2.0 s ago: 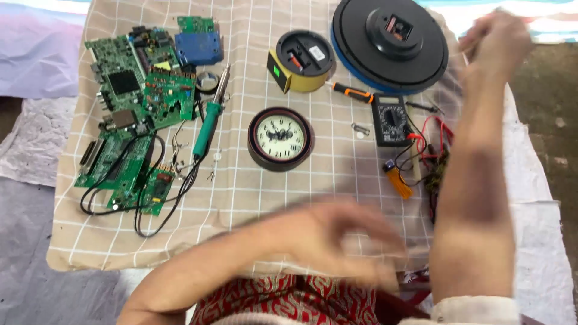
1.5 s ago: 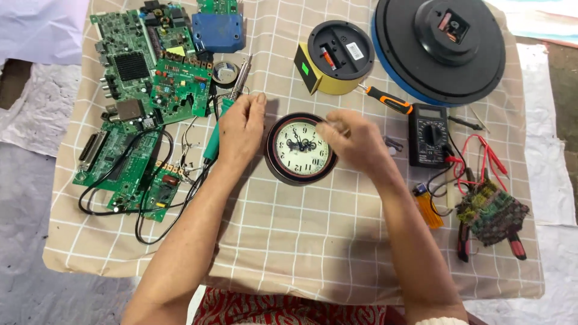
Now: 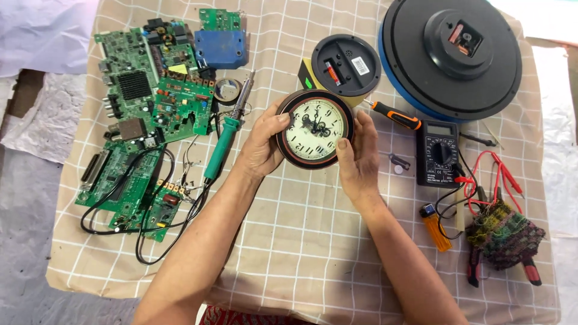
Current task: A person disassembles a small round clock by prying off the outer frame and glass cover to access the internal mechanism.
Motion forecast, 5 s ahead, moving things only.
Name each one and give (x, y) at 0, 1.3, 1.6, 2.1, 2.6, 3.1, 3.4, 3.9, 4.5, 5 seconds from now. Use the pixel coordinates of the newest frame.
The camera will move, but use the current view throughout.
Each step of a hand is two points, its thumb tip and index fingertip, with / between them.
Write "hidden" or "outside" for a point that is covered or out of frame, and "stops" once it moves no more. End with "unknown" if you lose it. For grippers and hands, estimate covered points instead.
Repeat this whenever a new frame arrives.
small round dark clock case with glass: (314, 129) (322, 141) (321, 140) (319, 142) (312, 149) (284, 148) stops
yellow alarm clock: (343, 70) (343, 70) (343, 70) (343, 70) (343, 70) (345, 71) (347, 74) (360, 93) (369, 126) (355, 130)
cream clock dial with black mechanism: (314, 129) (322, 142) (321, 142) (320, 143) (311, 149) (284, 148) stops
left hand: (287, 115)/(295, 94) (295, 119)/(303, 102) (303, 124)/(305, 101) (299, 123)/(303, 103) (304, 123)/(306, 107) (275, 123)/(273, 113) (270, 110)/(269, 93) (313, 70)/(312, 63) (368, 99)/(362, 88) (351, 115)/(356, 90)
right hand: (340, 139)/(359, 111) (350, 138)/(358, 118) (351, 137)/(358, 117) (360, 134)/(354, 117) (381, 104)/(380, 104) (362, 79)/(371, 83) (364, 90)/(378, 77) (368, 112)/(377, 85) (365, 131)/(365, 118) (357, 124)/(354, 109)

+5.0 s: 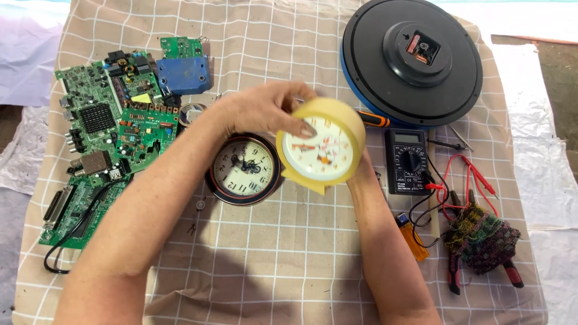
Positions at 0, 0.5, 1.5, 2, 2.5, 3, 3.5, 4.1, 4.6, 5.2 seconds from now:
small round dark clock case with glass: (244, 169) (244, 169) (244, 169) (253, 179) (268, 173) (276, 168) (278, 165) (284, 170) (285, 169) (281, 156)
yellow alarm clock: (322, 144) (291, 51) (281, 50) stops
cream clock dial with black mechanism: (244, 168) (244, 168) (244, 168) (254, 178) (269, 172) (277, 167) (279, 164) (286, 167) (287, 168) (283, 156)
left hand: (311, 132)/(317, 105) (284, 54)/(282, 20) (224, 113)/(215, 90) (240, 158)/(222, 135) (251, 146)/(244, 128) (234, 137)/(246, 127) (241, 133)/(242, 127) (263, 146)/(254, 144) (264, 153)/(253, 143) (266, 153)/(259, 134)
right hand: (331, 134)/(327, 119) (325, 123)/(319, 120) (323, 121)/(321, 118) (302, 147)/(303, 137) (297, 159)/(305, 138) (298, 157)/(302, 141) (306, 151)/(308, 142) (309, 150)/(310, 142) (313, 151)/(310, 143) (311, 148)/(311, 138)

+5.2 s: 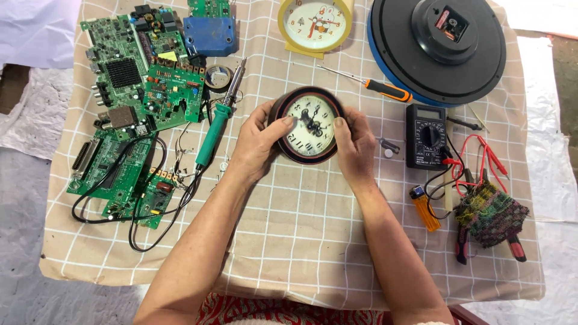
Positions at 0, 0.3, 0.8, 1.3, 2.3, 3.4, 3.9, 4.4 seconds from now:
small round dark clock case with glass: (307, 125) (310, 124) (320, 119) (308, 120) (298, 127) (299, 129) (306, 134) (307, 134)
black round clock back cover: hidden hidden hidden hidden (298, 128) (302, 131) (310, 137) (312, 136)
cream clock dial with black mechanism: (309, 125) (312, 125) (320, 119) (303, 127) hidden hidden hidden hidden
left hand: (294, 119)/(286, 103) (285, 120)/(286, 107) (290, 118)/(288, 99) (278, 112)/(275, 87) (250, 106)/(282, 105) (277, 118)/(282, 97) (287, 125)/(290, 100) (285, 124)/(291, 100)
right hand: (336, 119)/(335, 111) (338, 129)/(333, 108) (340, 127)/(340, 110) (302, 146)/(331, 124) (317, 142)/(324, 123) (314, 137)/(318, 133) (304, 144)/(310, 137) (306, 142)/(309, 139)

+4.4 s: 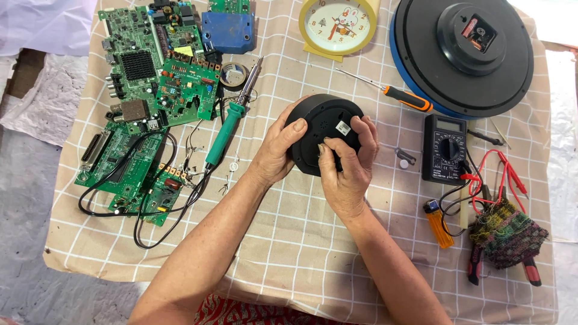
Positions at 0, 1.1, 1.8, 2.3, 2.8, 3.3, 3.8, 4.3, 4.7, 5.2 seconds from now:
small round dark clock case with glass: (324, 134) (317, 128) (316, 127) (313, 118) (308, 120) (309, 123) (316, 126) (318, 129) (314, 128) (313, 129)
black round clock back cover: (330, 136) (319, 129) (319, 127) (316, 119) (319, 121) (322, 123) (335, 126) stops
left hand: (303, 122)/(310, 98) (284, 109)/(300, 98) (284, 109)/(296, 94) (278, 103)/(294, 92) (266, 102)/(294, 95) (270, 96)/(311, 92) (293, 121)/(311, 83) (318, 148)/(311, 82) (309, 144)/(309, 82) (306, 128)/(319, 98)
right hand: (323, 142)/(327, 140) (336, 140)/(345, 131) (330, 141)/(340, 134) (291, 162)/(307, 147) (297, 162)/(308, 153) (295, 166)/(311, 156) (312, 167)/(323, 159) (321, 169)/(331, 161) (321, 166)/(330, 159) (323, 163)/(335, 154)

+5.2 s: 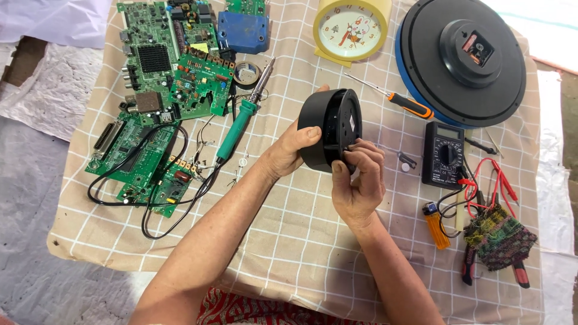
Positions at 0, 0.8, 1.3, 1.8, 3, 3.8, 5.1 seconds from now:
black round clock back cover: (349, 129) (343, 106) (334, 109) (341, 112) (380, 108) stops
cream clock dial with black mechanism: hidden hidden hidden hidden (330, 126) (332, 124) (342, 133)
left hand: (317, 128)/(329, 100) (287, 97)/(317, 96) (286, 98)/(316, 98) (290, 100)/(320, 101) (267, 92)/(315, 96) (277, 97)/(313, 96) (296, 105)/(313, 89)
right hand: (333, 161)/(345, 153) (368, 143)/(369, 127) (362, 139)/(359, 129) (361, 140)/(365, 133) (391, 133)/(397, 123) (335, 136)/(361, 116) (323, 144)/(346, 124)

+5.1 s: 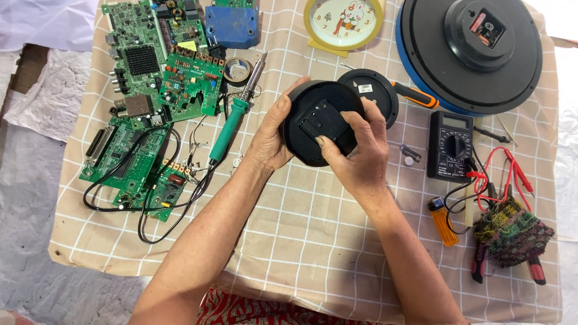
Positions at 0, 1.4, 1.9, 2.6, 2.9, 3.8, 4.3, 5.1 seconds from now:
small round dark clock case with glass: (322, 123) (321, 119) (320, 120) (321, 121) (320, 122) (329, 132) (333, 130) (341, 124)
cream clock dial with black mechanism: (324, 125) (425, 92) (407, 118) (398, 108) stops
left hand: (287, 97)/(305, 79) (282, 89)/(304, 79) (283, 91)/(307, 80) (285, 90)/(305, 80) (283, 94)/(304, 78) (303, 110)/(309, 82) (316, 125)/(312, 90) (320, 128)/(312, 97)
right hand: (319, 137)/(341, 115) (445, 97)/(404, 95) (422, 119)/(419, 112) (427, 111)/(440, 100) (370, 122)/(380, 106) (349, 135)/(364, 106) (358, 134)/(370, 101) (360, 130)/(367, 109)

